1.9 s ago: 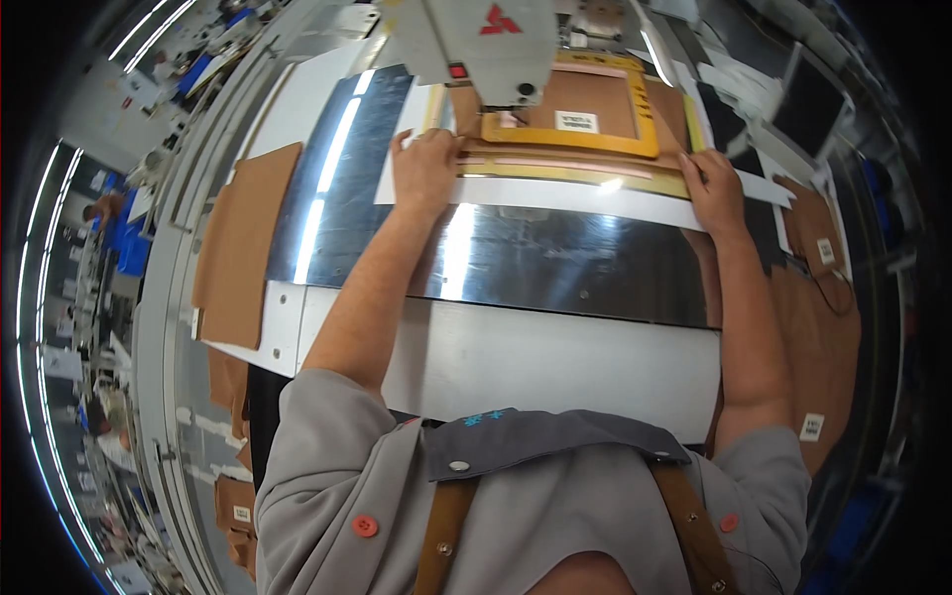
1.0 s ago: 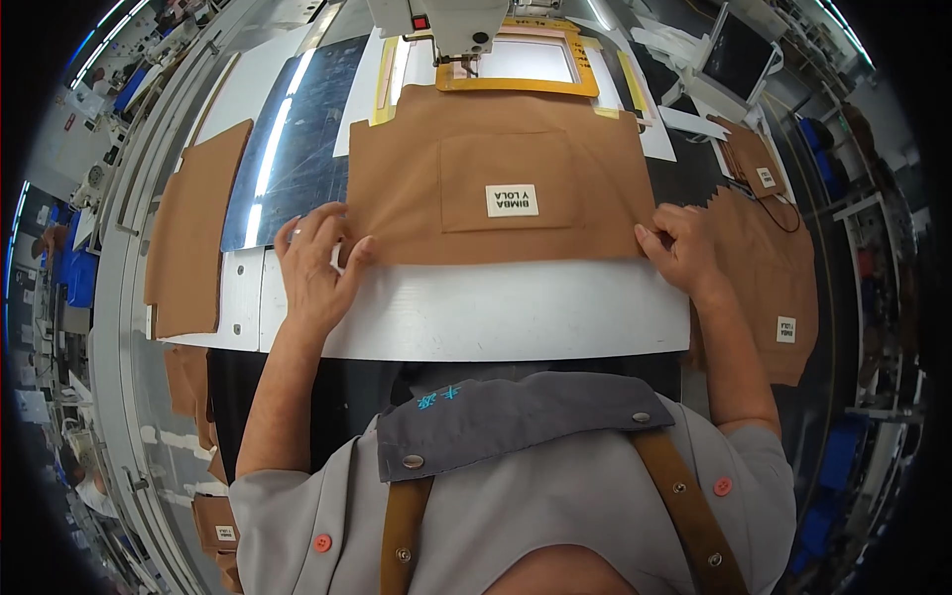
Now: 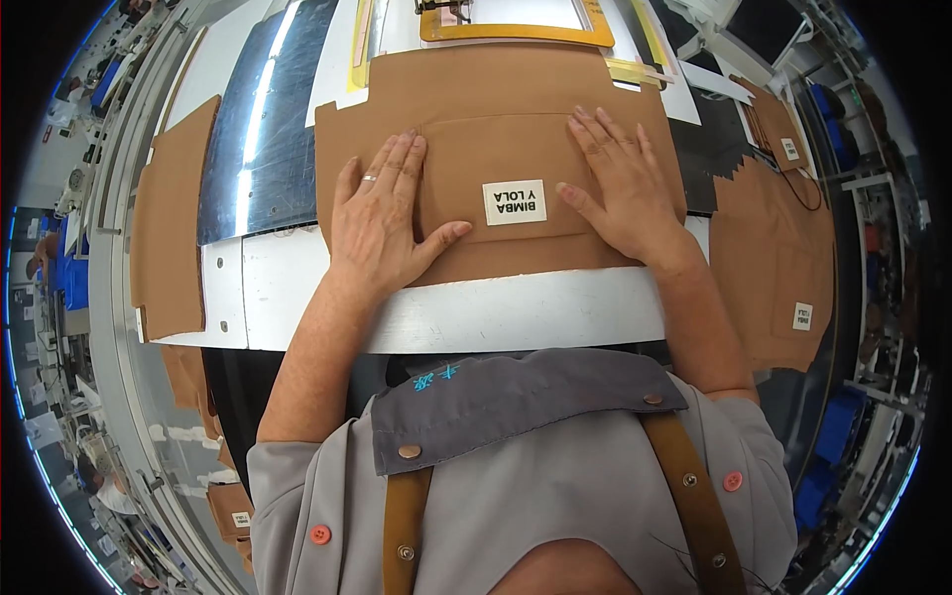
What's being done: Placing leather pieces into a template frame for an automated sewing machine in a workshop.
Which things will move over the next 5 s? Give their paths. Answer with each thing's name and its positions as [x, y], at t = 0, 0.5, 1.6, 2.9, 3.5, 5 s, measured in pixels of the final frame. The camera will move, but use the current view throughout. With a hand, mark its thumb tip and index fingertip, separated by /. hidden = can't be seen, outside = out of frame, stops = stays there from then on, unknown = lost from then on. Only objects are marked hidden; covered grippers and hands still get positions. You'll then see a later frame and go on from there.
brown panel with labelled pocket: [503, 168] [510, 175] [508, 189] [620, 180] [742, 267] [795, 253]
white backing strip: hidden hidden hidden hidden [872, 224] [749, 70]
left hand: [467, 223]/[421, 141] [390, 159]/[345, 122] [437, 167]/[391, 114] [441, 172]/[423, 171] unknown
right hand: [558, 192]/[577, 122] [641, 147]/[683, 119] [644, 154]/[668, 129] [767, 144]/[770, 135] [822, 242]/[828, 237] [703, 81]/[702, 78]

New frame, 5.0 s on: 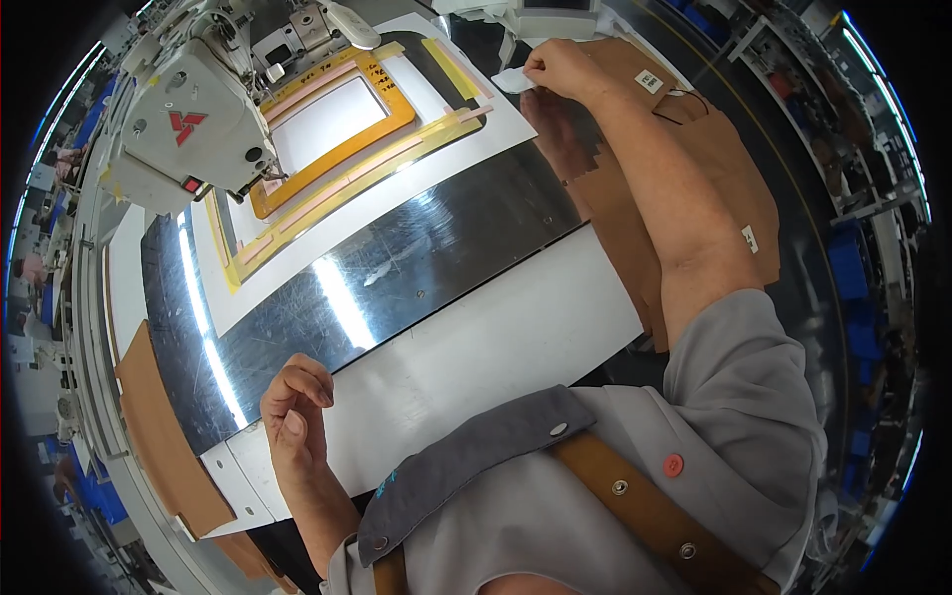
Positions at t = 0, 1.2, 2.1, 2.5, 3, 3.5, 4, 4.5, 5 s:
white backing strip: [513, 80] [311, 189] [322, 152] [326, 148] hidden hidden hidden hidden hidden
left hand: [291, 421]/[322, 402] [301, 230]/[293, 209] [365, 246]/[310, 196] [365, 243]/[307, 199] [362, 236]/[304, 202] [362, 230]/[305, 203] [369, 217]/[311, 187] [353, 208]/[307, 176] [353, 212]/[313, 183]
right hand: [529, 76]/[528, 72] [409, 161]/[424, 148] [417, 136]/[437, 126] [424, 127]/[432, 111] [425, 111]/[430, 106] [428, 104]/[429, 103] [417, 112]/[407, 107] [354, 239]/[333, 180] [374, 201]/[369, 142]

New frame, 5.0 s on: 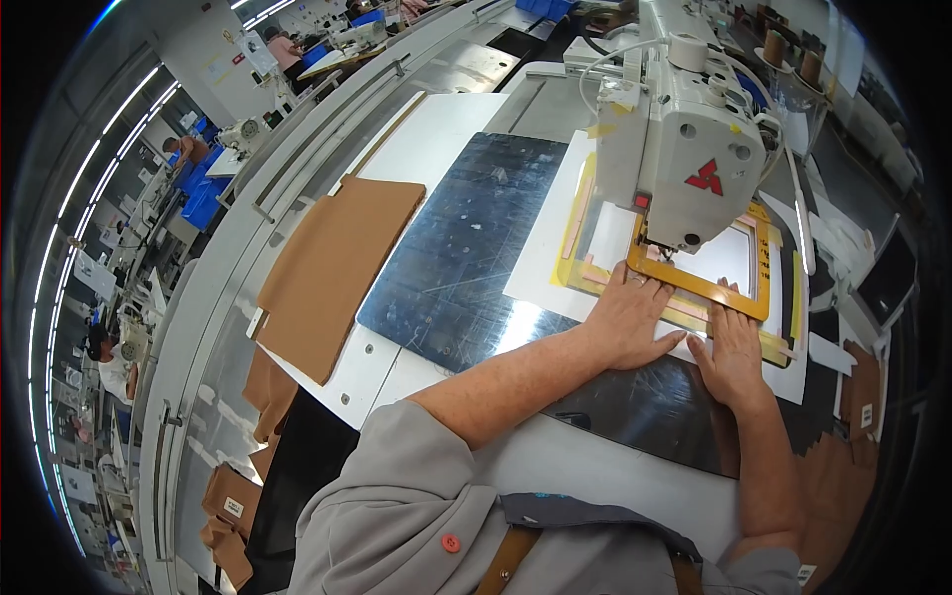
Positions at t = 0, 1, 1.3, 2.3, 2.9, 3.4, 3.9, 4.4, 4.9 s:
plain brown panel: [335, 275] [335, 275] [335, 275] [335, 275] [335, 275] [328, 263] [342, 259] [385, 271] [579, 425]
left hand: [677, 331]/[667, 275] [680, 330]/[661, 278] [681, 329]/[663, 275] [659, 306]/[626, 251] [519, 318]/[486, 270] [351, 286]/[345, 283] [340, 281]/[334, 283] [399, 247]/[402, 247] [516, 421]/[512, 385]
right hand: [690, 337]/[719, 292] [712, 340]/[739, 309] [714, 335]/[745, 314] [719, 313]/[769, 295] [734, 318]/[794, 300] [740, 312]/[788, 292] [738, 319]/[778, 299] [752, 314]/[781, 296] [704, 354]/[710, 327]

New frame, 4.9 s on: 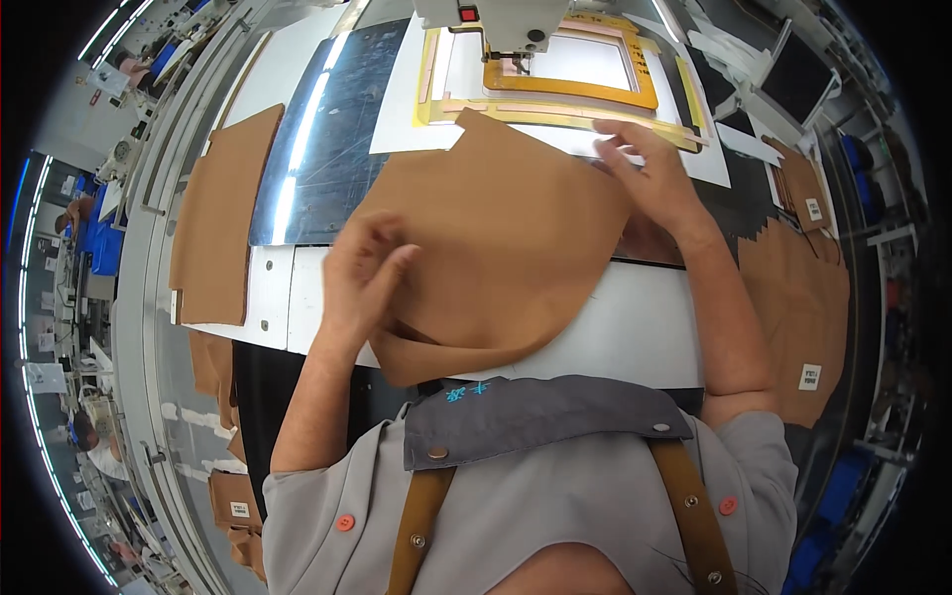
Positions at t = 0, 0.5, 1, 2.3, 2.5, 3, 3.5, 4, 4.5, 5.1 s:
plain brown panel: [491, 245] [481, 267] [595, 252] [589, 212] [588, 202] [590, 172] [588, 102] [579, 71] [557, 68] [546, 65]
left hand: [426, 264]/[411, 229] [393, 280]/[353, 260] [459, 222]/[425, 153] [481, 111]/[470, 112] [480, 105]/[469, 106] [463, 77]/[450, 70] [448, 52]/[442, 37] [503, 115]/[475, 82] [487, 105]/[453, 69] [490, 146]/[455, 90]
right hand: [599, 145]/[601, 126] [484, 201]/[483, 165] [645, 193]/[640, 182] [659, 148]/[660, 134] [664, 141]/[663, 133] [661, 104]/[661, 98] [657, 43]/[662, 33] [679, 127]/[689, 97] [665, 125]/[678, 96] [650, 134]/[663, 91]

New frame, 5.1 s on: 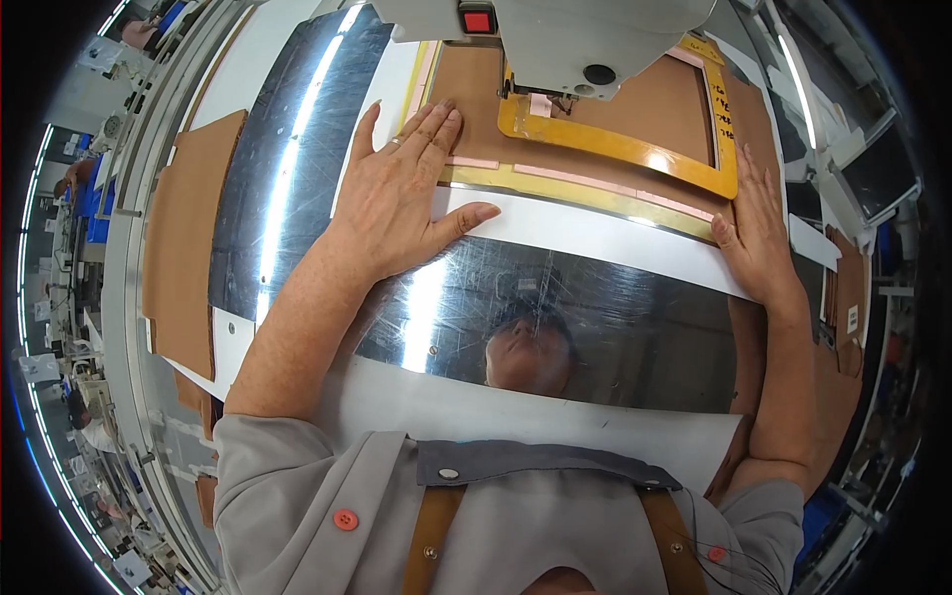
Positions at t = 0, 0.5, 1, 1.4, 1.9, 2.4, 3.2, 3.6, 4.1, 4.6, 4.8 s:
plain brown panel: [595, 112] [596, 112] [596, 114] [616, 105] [625, 115] [618, 109] [597, 114] [598, 114] [613, 110] stops
left hand: [492, 213]/[451, 114] [489, 220]/[460, 118] [478, 205]/[447, 117] [430, 186]/[437, 129] [415, 173]/[424, 146] [412, 166]/[404, 139] [453, 182]/[425, 135] [468, 192]/[422, 106] [450, 192]/[447, 116] [424, 175]/[430, 130] [417, 166]/[425, 134]
right hand: [710, 213]/[737, 150] [720, 229]/[744, 168] [716, 230]/[746, 165] [740, 241]/[757, 183] [749, 267]/[761, 208] [761, 257]/[775, 217] [755, 237]/[763, 186] [755, 237]/[762, 184] [759, 229]/[769, 180] [759, 223]/[765, 180] [769, 230]/[766, 184]

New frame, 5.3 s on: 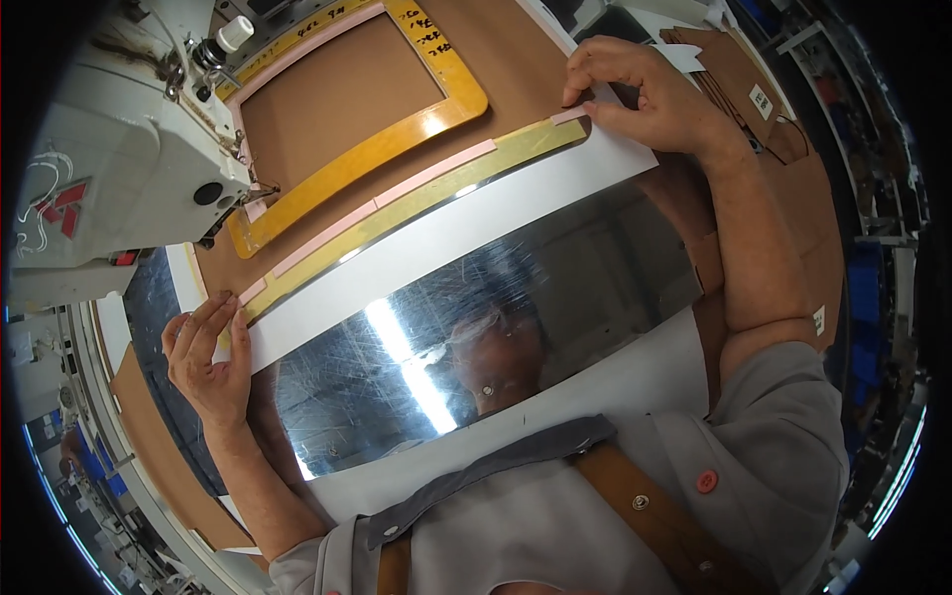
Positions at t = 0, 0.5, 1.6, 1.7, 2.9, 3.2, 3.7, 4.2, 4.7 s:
left hand: [233, 316]/[230, 304] [240, 311]/[238, 305] [226, 312]/[221, 311] [221, 315]/[218, 315] [226, 268]/[220, 308] [231, 274]/[224, 311] [229, 275]/[222, 314] [226, 277]/[220, 317] [273, 353]/[267, 385]
right hand: [592, 110]/[579, 102] [600, 106]/[592, 106] [579, 108]/[576, 106] [580, 104]/[580, 103] [556, 63]/[561, 58] [651, 77]/[657, 67] [695, 84]/[701, 68] [700, 89]/[707, 69] [727, 124]/[725, 102]

